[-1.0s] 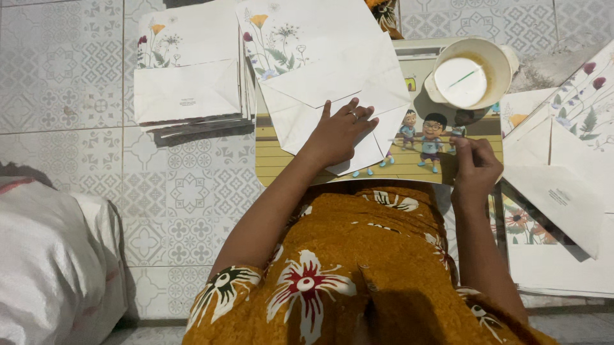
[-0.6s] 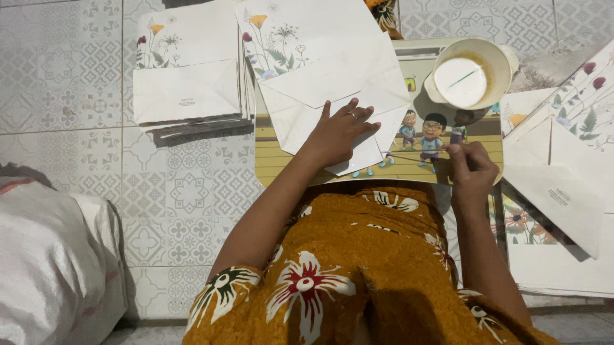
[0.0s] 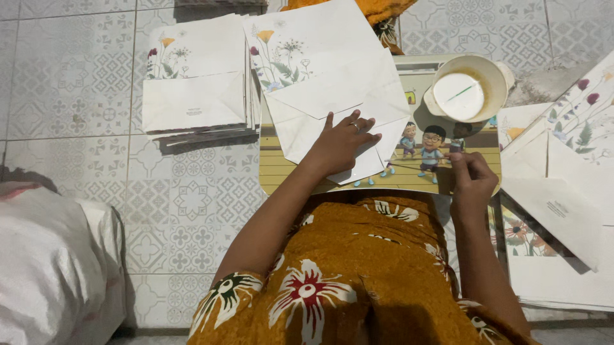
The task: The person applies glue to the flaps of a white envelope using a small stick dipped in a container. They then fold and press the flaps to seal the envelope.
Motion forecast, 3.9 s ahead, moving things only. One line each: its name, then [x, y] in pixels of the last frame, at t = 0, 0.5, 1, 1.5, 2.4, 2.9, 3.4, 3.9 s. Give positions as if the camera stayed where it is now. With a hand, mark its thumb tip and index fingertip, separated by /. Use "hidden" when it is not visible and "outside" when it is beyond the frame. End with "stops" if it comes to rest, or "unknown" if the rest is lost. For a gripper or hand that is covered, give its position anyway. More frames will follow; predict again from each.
thin glue stick: [422, 159] [485, 92] [489, 91] [472, 105] [423, 142] [418, 155] [418, 163] [430, 143]
right hand: [451, 151]/[449, 157] [520, 99]/[515, 97] [530, 104]/[519, 107] [515, 116]/[503, 116] [453, 139]/[450, 142] [446, 150]/[444, 158] [447, 157]/[446, 160] [459, 144]/[455, 148]

